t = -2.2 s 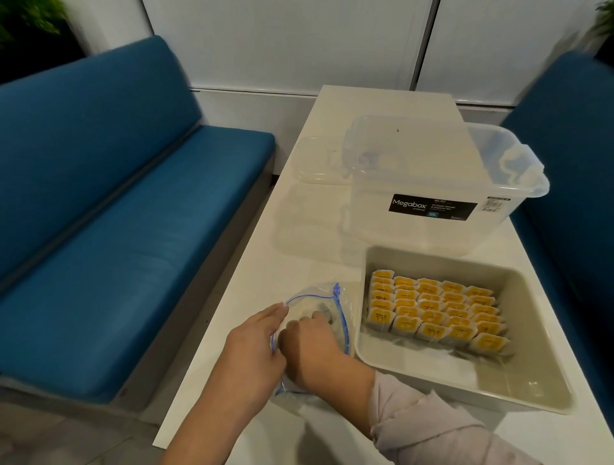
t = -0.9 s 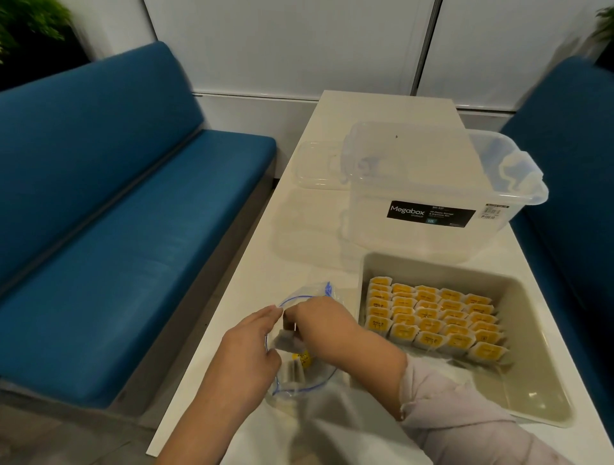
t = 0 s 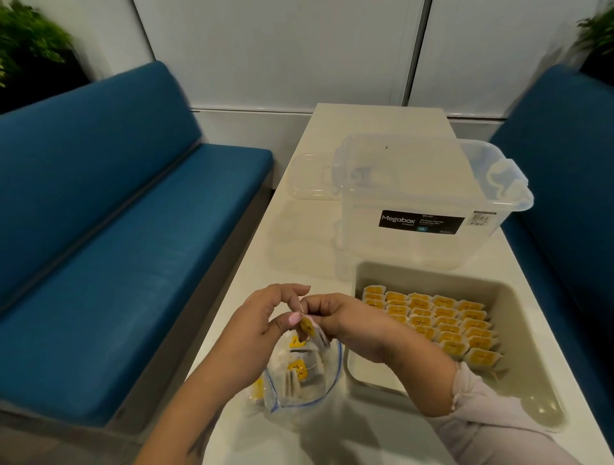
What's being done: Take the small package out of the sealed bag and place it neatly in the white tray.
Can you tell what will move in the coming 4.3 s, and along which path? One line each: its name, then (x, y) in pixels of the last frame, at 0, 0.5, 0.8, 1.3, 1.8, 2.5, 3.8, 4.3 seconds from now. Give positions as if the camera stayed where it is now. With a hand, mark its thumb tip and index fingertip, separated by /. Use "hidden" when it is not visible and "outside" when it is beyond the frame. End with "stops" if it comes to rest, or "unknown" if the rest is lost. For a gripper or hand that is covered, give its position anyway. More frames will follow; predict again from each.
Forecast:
clear zip bag with blue seal: (300, 364) (300, 364) (300, 364) (300, 364) (300, 364) (300, 364) (304, 327) (288, 380)
yellow-label tea bag: (311, 330) (309, 317) (327, 305) (382, 321) (373, 343) stops
left hand: (300, 309)/(305, 317) (304, 302)/(302, 307) (333, 321)/(333, 294) (354, 356)/(354, 311) (361, 364)/(356, 316) (336, 338)/(345, 308) (261, 352)/(279, 308) (260, 357)/(276, 313)
right hand: (296, 317)/(288, 329) (306, 304)/(307, 300) (329, 289)/(328, 291) (389, 310)/(391, 311) (375, 328)/(377, 329) (371, 331)/(375, 328) (281, 357)/(283, 352) (288, 350)/(289, 345)

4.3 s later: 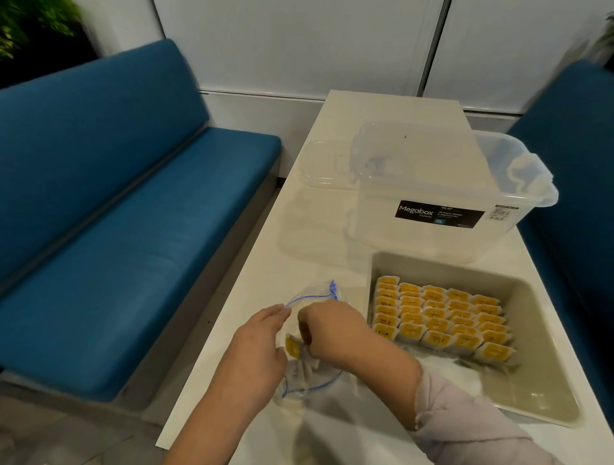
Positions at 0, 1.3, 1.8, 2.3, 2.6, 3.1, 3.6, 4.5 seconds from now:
clear zip bag with blue seal: (309, 364) (398, 353) (398, 353) (398, 353) (398, 353) (398, 353) (326, 356) (320, 326)
yellow-label tea bag: (296, 347) (380, 308) (421, 333) (410, 340) stops
left hand: (275, 341)/(291, 298) (374, 307)/(372, 295) (383, 352)/(376, 303) (384, 350)/(374, 305) (384, 349)/(373, 304) (314, 318)/(336, 296) (281, 348)/(294, 301) (265, 348)/(288, 304)
right hand: (303, 336)/(303, 331) (388, 296)/(385, 295) (427, 322)/(427, 320) (412, 323)/(412, 321) (411, 325)/(412, 323) (409, 320)/(413, 317) (312, 324)/(306, 319) (279, 349)/(282, 342)

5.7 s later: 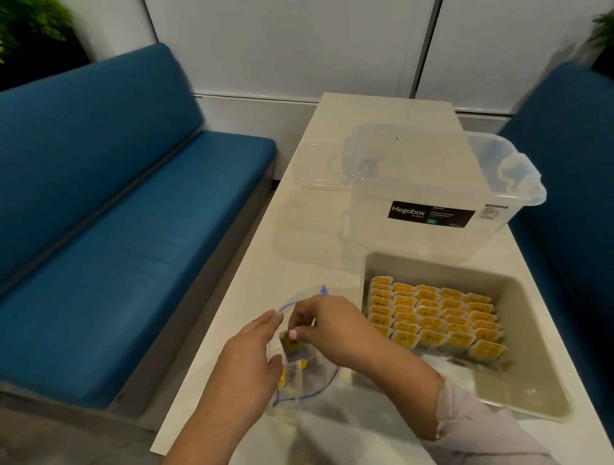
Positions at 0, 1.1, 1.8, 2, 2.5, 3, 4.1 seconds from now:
clear zip bag with blue seal: (305, 364) (279, 345) (279, 345) (279, 345) (279, 345) (290, 371) (310, 354)
yellow-label tea bag: (293, 344) (442, 318) (434, 346) stops
left hand: (275, 348)/(283, 301) (373, 349)/(354, 303) (374, 349)/(357, 302) (374, 348)/(357, 301) (298, 312)/(319, 286) (251, 355)/(287, 312) (256, 373)/(290, 336)
right hand: (286, 328)/(283, 328) (445, 309)/(451, 312) (433, 330)/(435, 330) (431, 329)/(434, 327) (418, 317)/(424, 315) (289, 353)/(282, 340) (272, 380)/(266, 357)

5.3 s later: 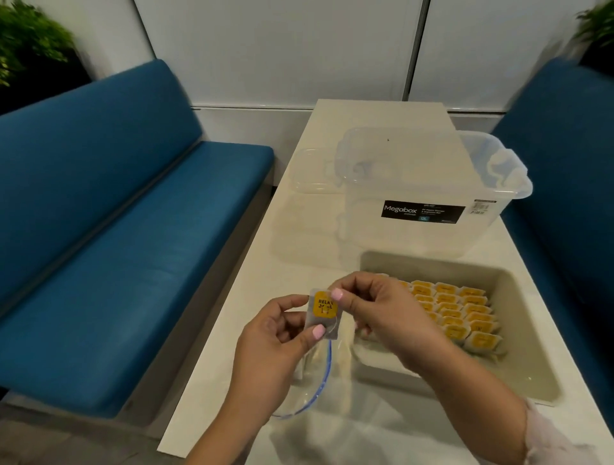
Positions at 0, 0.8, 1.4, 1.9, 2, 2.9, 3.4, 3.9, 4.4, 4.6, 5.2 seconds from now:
clear zip bag with blue seal: (309, 374) (309, 374) (309, 374) (309, 374) (309, 374) (309, 374) (309, 374) (309, 374) (309, 374) (282, 362) (278, 359)
yellow-label tea bag: (324, 313) (343, 297) (357, 290) (399, 306) (421, 304) (458, 344) stops
left hand: (324, 329)/(314, 301) (350, 304)/(356, 294) (359, 306)/(367, 293) (400, 326)/(404, 305) (401, 340)/(403, 307) (382, 355)/(390, 326) (385, 354)/(390, 324) (310, 315)/(340, 310) (260, 357)/(283, 321) (252, 357)/(279, 315) (253, 357)/(280, 316)
right hand: (327, 292)/(325, 299) (338, 270)/(342, 276) (355, 264)/(355, 269) (397, 286)/(405, 289) (423, 290)/(429, 292) (460, 331)/(458, 330) (456, 332)/(455, 329) (456, 307)/(457, 305) (295, 344)/(289, 335) (294, 362)/(286, 353) (289, 355)/(284, 339)

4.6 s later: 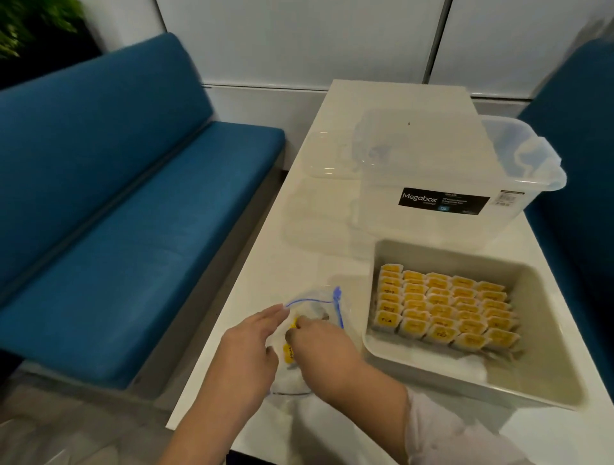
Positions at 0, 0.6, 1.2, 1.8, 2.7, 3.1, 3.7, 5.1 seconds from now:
clear zip bag with blue seal: (293, 350) (290, 347) (315, 346) stops
yellow-label tea bag: hidden hidden (306, 318) (322, 297) (502, 317) (517, 351) (504, 349) (505, 349)
left hand: (261, 343)/(290, 302) (262, 343)/(290, 302) (303, 344)/(301, 297) (315, 311)/(319, 295) (389, 349)/(402, 319) (393, 350)/(408, 323) (390, 350)/(405, 324) (282, 318)/(289, 285)
right hand: (303, 349)/(295, 340) (297, 341)/(293, 326) (302, 317)/(308, 307) (328, 282)/(333, 285) (509, 310)/(512, 310) (523, 333)/(518, 333) (499, 333)/(497, 323) (327, 320)/(318, 309)

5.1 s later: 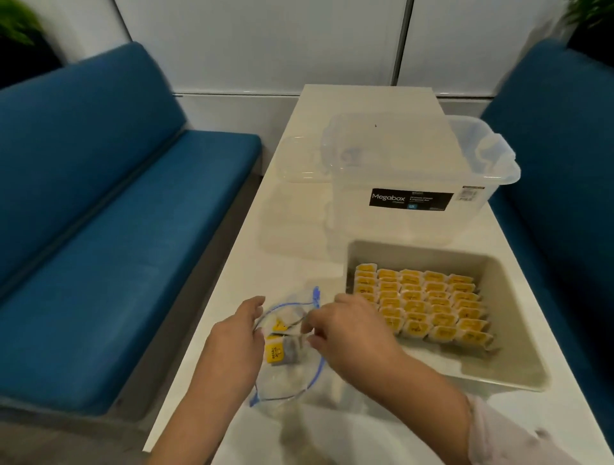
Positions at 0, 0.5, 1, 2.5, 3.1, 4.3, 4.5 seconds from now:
clear zip bag with blue seal: (286, 357) (272, 363) (274, 365) (301, 371) stops
yellow-label tea bag: (280, 350) (272, 354) (272, 359) (297, 301) (345, 299) (362, 327) (361, 327)
left hand: (257, 327)/(263, 293) (258, 328)/(264, 295) (260, 330)/(264, 296) (297, 310)/(298, 299) (334, 310)/(335, 304) (353, 333)/(347, 307) (353, 334)/(346, 307)
right hand: (301, 325)/(293, 314) (281, 341)/(277, 330) (272, 344)/(269, 340) (305, 284)/(303, 289) (351, 285)/(352, 284) (362, 312)/(363, 312) (360, 313)/(363, 312)

